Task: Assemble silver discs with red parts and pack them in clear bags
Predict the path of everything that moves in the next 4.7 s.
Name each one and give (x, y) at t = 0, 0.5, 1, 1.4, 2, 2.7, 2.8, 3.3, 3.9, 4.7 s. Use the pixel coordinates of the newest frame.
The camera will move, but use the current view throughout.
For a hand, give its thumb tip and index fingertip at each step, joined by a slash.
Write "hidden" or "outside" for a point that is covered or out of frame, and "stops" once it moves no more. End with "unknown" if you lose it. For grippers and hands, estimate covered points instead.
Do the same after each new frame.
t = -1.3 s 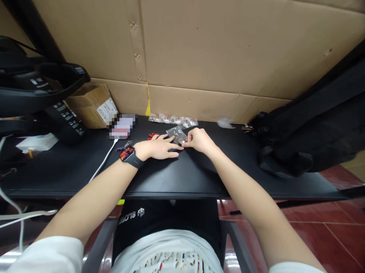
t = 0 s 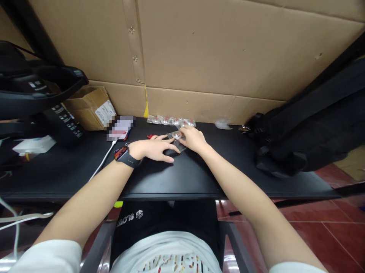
clear plastic bag: (176, 140) (178, 140) (178, 138) (178, 136) (175, 135) (168, 124) stops
pair of silver discs with red parts: (177, 136) (179, 137) (178, 138) (178, 136) (176, 135) (168, 124) stops
clear plastic bag: hidden hidden hidden hidden hidden hidden hidden (223, 124) (181, 135) (181, 135)
left hand: (172, 161)/(179, 153) (173, 144)/(172, 143) (173, 138)/(170, 132) (174, 142)/(175, 134) (169, 134)/(171, 124) (163, 125)/(161, 113) (164, 124)/(160, 113) (149, 121)/(149, 117) (154, 136)/(153, 136) (162, 127)/(163, 125)
right hand: (179, 140)/(180, 137) (186, 144)/(185, 142) (186, 143)/(183, 135) (183, 142)/(179, 137) (182, 139)/(179, 130) (229, 128)/(226, 124) (232, 130)/(228, 128) (228, 128)/(223, 125) (188, 136)/(181, 133) (196, 139)/(193, 132)

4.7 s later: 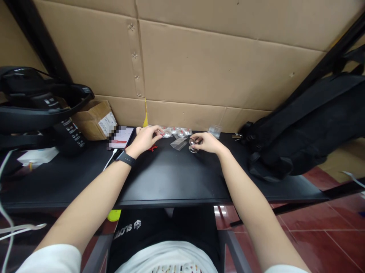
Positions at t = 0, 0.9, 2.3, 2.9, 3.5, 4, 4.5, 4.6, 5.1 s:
silver disc: (193, 142) (175, 136) (175, 160) (180, 166) stops
silver disc: hidden hidden hidden (193, 148) (193, 138) (177, 139) (175, 139) (176, 138) (177, 135)
small red part: (161, 133) hidden (178, 157) (182, 163) stops
left hand: (161, 136)/(162, 134) (173, 135)/(174, 136) (156, 139)/(158, 140) (152, 143)/(152, 145) (163, 140)/(164, 140) (174, 139)/(176, 140) (174, 138)/(176, 139) stops
right hand: (192, 147)/(190, 140) (175, 144)/(178, 131) (177, 153)/(179, 155) (195, 154)/(192, 148) (193, 144)/(192, 137) (177, 145)/(178, 134) (175, 145)/(177, 137) (175, 144)/(177, 136) (176, 144)/(182, 137)

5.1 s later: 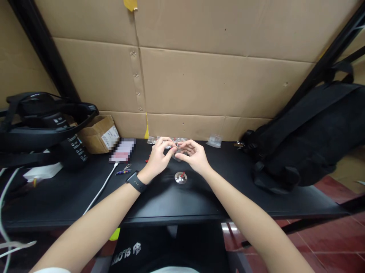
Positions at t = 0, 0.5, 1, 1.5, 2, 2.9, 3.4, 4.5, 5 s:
silver disc: (181, 177) (181, 177) (181, 177) (181, 177) (181, 177) (180, 152) (182, 152) (189, 159) (176, 163)
silver disc: (177, 148) (176, 149) (176, 150) (177, 152) (177, 151) (177, 152) (179, 152) (188, 159) (175, 163)
small red part: (183, 175) (183, 175) (183, 175) (183, 175) (183, 175) (183, 152) (186, 153) hidden hidden
left hand: (175, 148)/(176, 149) (175, 148)/(176, 149) (175, 150)/(176, 150) (175, 150)/(174, 150) (180, 157)/(179, 158) (177, 151)/(176, 153) (179, 150)/(179, 153) (174, 171)/(179, 167) (171, 179)/(178, 173)
right hand: (175, 157)/(182, 149) (176, 158)/(182, 150) (175, 158)/(180, 151) (177, 151)/(177, 155) (178, 153)/(178, 157) (181, 153)/(182, 153) (180, 159)/(179, 145) (185, 166)/(185, 162) (181, 168)/(179, 163)

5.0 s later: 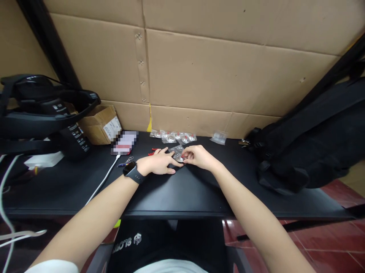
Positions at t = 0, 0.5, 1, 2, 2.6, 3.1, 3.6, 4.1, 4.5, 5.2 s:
clear plastic bag: (177, 152) (178, 159) (179, 153) (180, 150) (178, 143) (176, 143) (176, 143) (176, 143) (176, 143) hidden
silver disc: (179, 158) (179, 154) (180, 153) (181, 150) (178, 143) (176, 143) (176, 143) (176, 143) (176, 143) hidden
silver disc: (179, 158) (178, 154) (179, 153) (180, 150) (178, 143) (176, 143) (176, 143) (176, 143) (176, 143) hidden
clear plastic bag: hidden hidden hidden hidden hidden (219, 138) (208, 135) (182, 153) stops
silver disc: hidden hidden hidden hidden hidden (198, 156) (198, 156) (198, 156) (197, 153) (196, 144)
small red part: hidden hidden hidden hidden hidden hidden hidden hidden (160, 144) (170, 140)
left hand: (174, 173)/(181, 168) (165, 159)/(173, 162) (172, 155)/(171, 158) (173, 150)/(175, 142) (172, 148)/(174, 146) (158, 144)/(159, 140) (152, 144)/(152, 145) (152, 148)/(154, 150) (157, 144)/(157, 146) (170, 141)/(170, 143)
right hand: (184, 162)/(182, 158) (184, 154)/(182, 152) (185, 157)/(186, 158) (184, 153)/(181, 145) (186, 146)/(182, 146) (217, 147)/(217, 146) (204, 147)/(202, 142) (189, 160)/(186, 161) (199, 161)/(196, 152) (194, 150)/(192, 141)

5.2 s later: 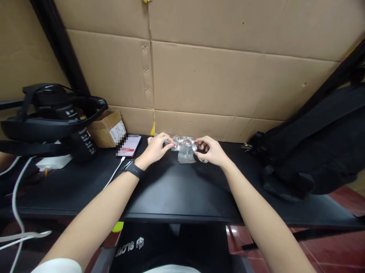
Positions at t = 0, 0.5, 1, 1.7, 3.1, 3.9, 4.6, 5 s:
silver disc: (198, 147) (183, 148) (182, 147) (183, 147) (184, 180) stops
silver disc: hidden hidden hidden hidden hidden (203, 158) (208, 142) (184, 146)
small red part: (173, 143) hidden hidden hidden (185, 178) stops
small red part: hidden hidden hidden hidden hidden (166, 150) (178, 150) (179, 146)
left hand: (174, 144)/(173, 146) (183, 146)/(184, 149) (180, 147)/(182, 148) (181, 148)/(184, 148) (164, 143)/(164, 144) (166, 150)/(165, 152) (179, 154)/(178, 152) (186, 146)/(184, 147)
right hand: (197, 153)/(194, 144) (183, 155)/(183, 142) (181, 156)/(182, 143) (182, 155)/(183, 142) (186, 163)/(187, 166) (202, 160)/(201, 152) (203, 147)/(204, 139) (184, 154)/(187, 141)

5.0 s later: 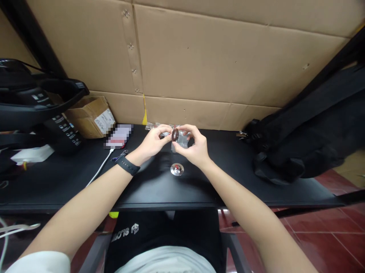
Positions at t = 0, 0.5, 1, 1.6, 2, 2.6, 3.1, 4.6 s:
clear plastic bag: (180, 144) (180, 144) (180, 144) (180, 144) (179, 145) (173, 146) stops
silver disc: (177, 169) (177, 169) (177, 169) (177, 169) (177, 169) (177, 169) (176, 170) (176, 145)
silver disc: (175, 135) (174, 135) (170, 134) (169, 139) (163, 162) (159, 162) (166, 145) (170, 144)
small red part: (178, 168) (178, 168) (178, 168) (178, 168) (178, 168) (178, 168) (176, 166) (180, 145)
small red part: (171, 135) (170, 135) (169, 140) (169, 145) (165, 157) (159, 157) hidden hidden
left hand: (177, 136)/(176, 137) (176, 136)/(177, 137) (171, 129)/(171, 132) (170, 148)/(168, 152) (165, 160)/(164, 162) (157, 158)/(157, 161) (162, 144)/(162, 147) (171, 145)/(167, 147)
right hand: (176, 143)/(179, 130) (173, 142)/(177, 134) (176, 140)/(176, 142) (177, 143)/(177, 142) (186, 142)/(184, 139) (184, 158)/(179, 150) (178, 169)/(175, 170) (173, 151)/(171, 141)

